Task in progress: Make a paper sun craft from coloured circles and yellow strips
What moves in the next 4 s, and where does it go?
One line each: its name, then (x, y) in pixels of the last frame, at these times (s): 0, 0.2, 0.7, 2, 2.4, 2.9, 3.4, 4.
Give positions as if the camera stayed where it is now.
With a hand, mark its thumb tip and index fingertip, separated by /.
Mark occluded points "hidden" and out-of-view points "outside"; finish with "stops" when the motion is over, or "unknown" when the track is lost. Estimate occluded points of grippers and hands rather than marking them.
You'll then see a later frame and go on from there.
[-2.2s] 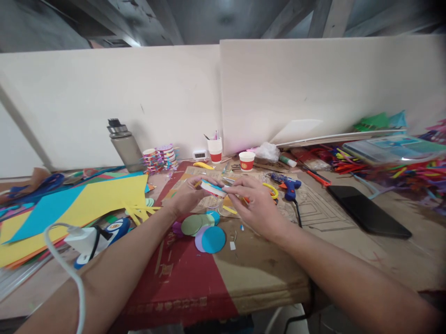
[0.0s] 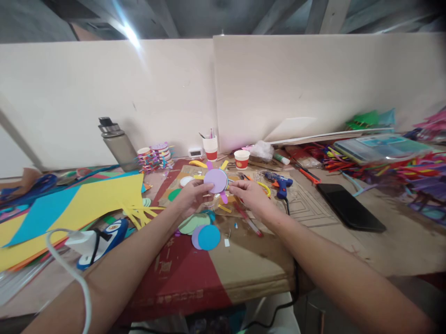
paper sun craft with purple and blue faces: (215, 181) (215, 184) (200, 177) (195, 172) (195, 170) (197, 166) (187, 184) (181, 194)
blue hot glue gun: (281, 183) (281, 183) (281, 183) (281, 183) (280, 182) (278, 182) (266, 178) (243, 171)
left hand: (216, 186)/(215, 184) (217, 185)/(218, 183) (204, 176)/(201, 175) (194, 174)/(191, 172) (191, 172)/(189, 170) (191, 174)/(190, 170) (183, 190)/(182, 177) (171, 169)/(176, 171)
right hand: (227, 189)/(225, 193) (226, 189)/(224, 192) (232, 187)/(233, 188) (237, 194)/(235, 186) (249, 182)/(253, 188) (277, 190)/(278, 190) unknown

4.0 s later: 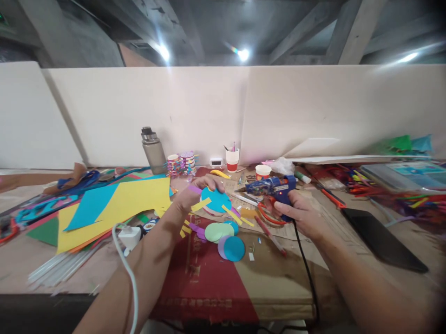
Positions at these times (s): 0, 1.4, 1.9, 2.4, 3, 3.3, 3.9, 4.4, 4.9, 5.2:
paper sun craft with purple and blue faces: (216, 201) hidden (218, 195) (216, 176) (223, 177) (223, 178) (228, 187) stops
blue hot glue gun: (275, 187) (272, 194) (283, 185) (294, 194) (305, 203) stops
short yellow paper strip: (247, 222) (247, 222) (247, 222) (247, 222) (247, 222) (242, 218) (241, 218) (242, 221) (243, 221) (244, 208)
right hand: (273, 204)/(270, 202) (270, 211)/(266, 209) (279, 198)/(278, 195) unknown

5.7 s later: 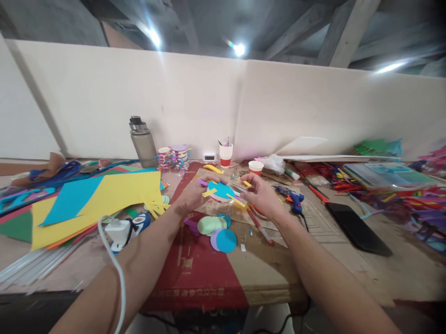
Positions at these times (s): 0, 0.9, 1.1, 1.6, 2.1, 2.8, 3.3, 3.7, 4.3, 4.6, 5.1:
paper sun craft with purple and blue faces: (221, 191) (222, 199) (221, 198) (219, 193) (225, 171) (227, 172) (227, 172) (227, 171) (225, 170) (228, 173) (227, 174)
short yellow paper strip: (246, 184) (237, 193) (235, 193) (231, 192) (244, 171) (244, 169) (244, 169) (243, 168) (241, 166) (243, 170) (243, 177)
left hand: (218, 197)/(218, 183) (210, 211)/(219, 203) (193, 229)/(205, 216) (221, 190)/(221, 185) (221, 178)/(220, 175) (226, 179)/(223, 177) (226, 178)/(223, 178) (225, 178)/(224, 177) (225, 177)/(221, 177) stops
right hand: (241, 194)/(240, 182) (239, 190)/(239, 188) (237, 194)/(236, 194) (235, 195)/(229, 195) (250, 177)/(236, 180) (249, 176)/(236, 181) (248, 176)/(234, 181) (245, 179)/(235, 180) (243, 181)/(235, 180) (236, 186)/(233, 188) (237, 190)/(234, 189)

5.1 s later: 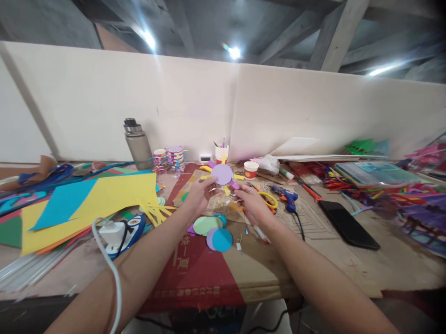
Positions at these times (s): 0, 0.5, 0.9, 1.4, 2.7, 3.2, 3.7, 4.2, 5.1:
paper sun craft with purple and blue faces: (222, 174) (224, 178) (227, 182) (227, 182) (228, 188) (223, 186) (203, 176) (207, 180) (217, 187)
red and clear pen: (258, 230) (258, 230) (258, 230) (258, 230) (258, 230) (258, 230) (258, 230) (253, 215) (242, 182)
short yellow paper strip: (238, 177) (238, 187) (239, 194) (238, 194) hidden hidden hidden hidden hidden
left hand: (218, 178)/(216, 177) (219, 179)/(217, 179) (224, 181)/(220, 182) (224, 180)/(220, 182) (229, 187)/(227, 186) (224, 183)/(222, 183) (204, 173)/(202, 170) (208, 177)/(204, 173) (221, 182)/(217, 179)
right hand: (232, 190)/(230, 189) (241, 178)/(236, 184) (234, 184)/(232, 190) (237, 183)/(232, 186) (230, 190)/(232, 191) (240, 182)/(238, 183) (246, 191)/(243, 192) (247, 227)/(246, 228) (233, 176)/(230, 174)

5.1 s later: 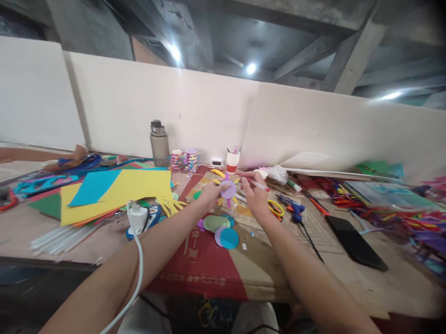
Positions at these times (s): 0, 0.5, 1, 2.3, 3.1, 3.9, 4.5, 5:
red and clear pen: (256, 184) (256, 192) (253, 194) (251, 197) stops
left hand: (231, 185)/(227, 182) (233, 192)/(230, 186) (234, 192)/(233, 185) (239, 194)/(236, 183) stops
right hand: (245, 180)/(242, 178) (243, 185)/(241, 185) (241, 188)/(240, 187) stops

